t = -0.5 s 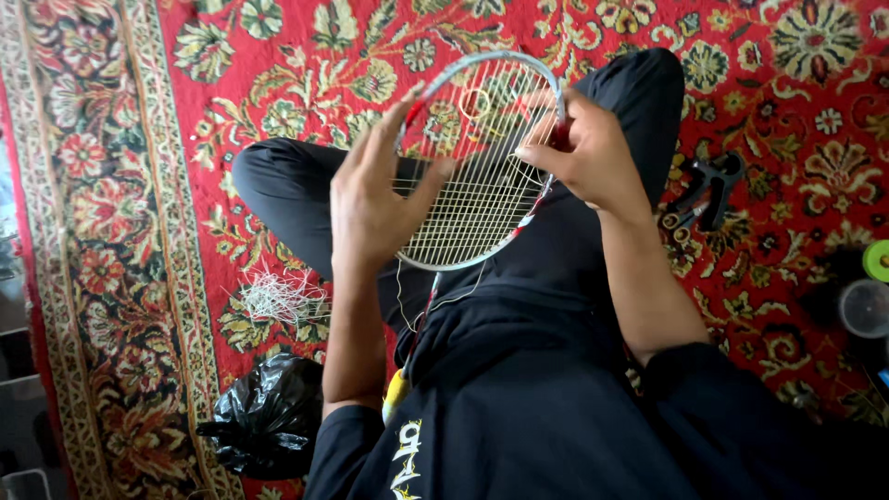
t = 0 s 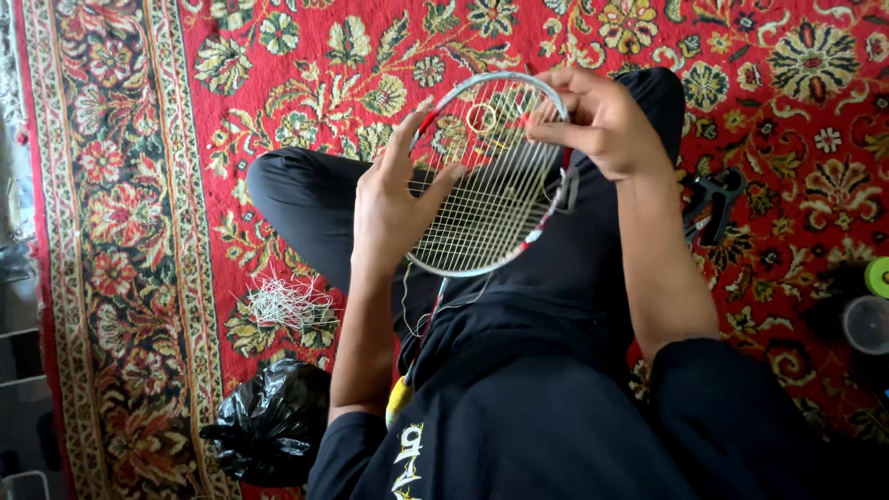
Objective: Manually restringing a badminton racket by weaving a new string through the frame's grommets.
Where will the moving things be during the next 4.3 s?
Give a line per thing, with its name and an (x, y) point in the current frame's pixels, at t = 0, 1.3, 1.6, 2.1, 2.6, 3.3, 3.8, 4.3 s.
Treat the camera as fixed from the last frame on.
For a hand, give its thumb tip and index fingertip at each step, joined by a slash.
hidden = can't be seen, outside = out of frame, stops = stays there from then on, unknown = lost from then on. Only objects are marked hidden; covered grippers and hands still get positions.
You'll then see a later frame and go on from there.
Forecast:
pale yellow racket string: (475, 222) (487, 230) (485, 228) (485, 227) (487, 223) (469, 237) (461, 238) (458, 244)
left hand: (461, 169)/(424, 108) (467, 176)/(432, 123) (470, 175)/(431, 121) (468, 175)/(430, 120) (468, 164)/(450, 118) (432, 193)/(422, 161) (414, 191)/(418, 172) (421, 198)/(424, 174)
right hand: (530, 131)/(530, 99) (502, 118)/(494, 68) (487, 113)/(479, 69) (473, 116)/(461, 91) (472, 127)/(436, 108) (436, 193)/(432, 198) (444, 181)/(442, 181) (437, 185)/(441, 190)

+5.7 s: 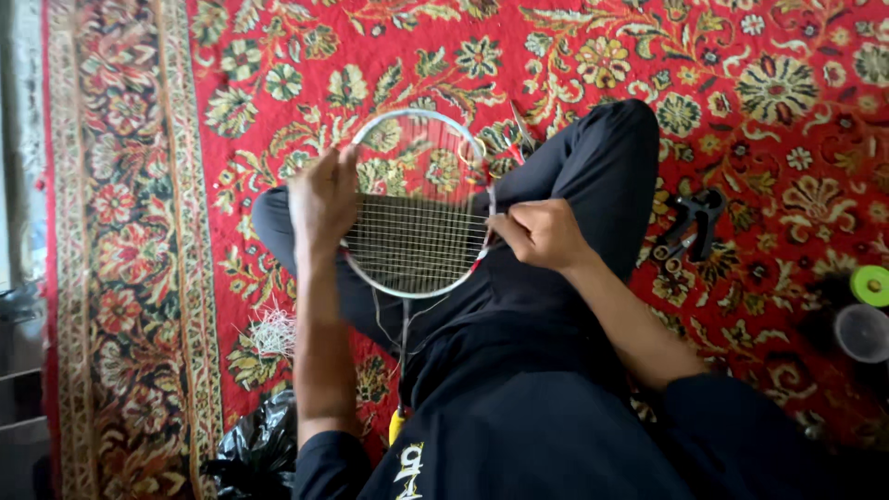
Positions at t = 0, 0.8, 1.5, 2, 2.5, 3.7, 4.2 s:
badminton racket: (415, 222) (322, 262) (341, 223) (390, 244) (390, 269) (401, 303) (408, 291)
pale yellow racket string: (417, 239) (333, 281) (344, 245) (395, 271) (397, 297) (408, 322) (472, 323)
left hand: (354, 148)/(342, 187) (223, 219)/(246, 250) (268, 155)/(281, 187) (315, 198)/(322, 228) (310, 213)/(323, 238) (380, 238)/(382, 214) (477, 253)/(458, 223)
right hand: (495, 218)/(527, 237) (375, 230)/(404, 236) (402, 189)/(430, 201) (480, 211)/(492, 212) (456, 229)/(461, 229) (473, 296)/(457, 289) (518, 327)/(504, 307)

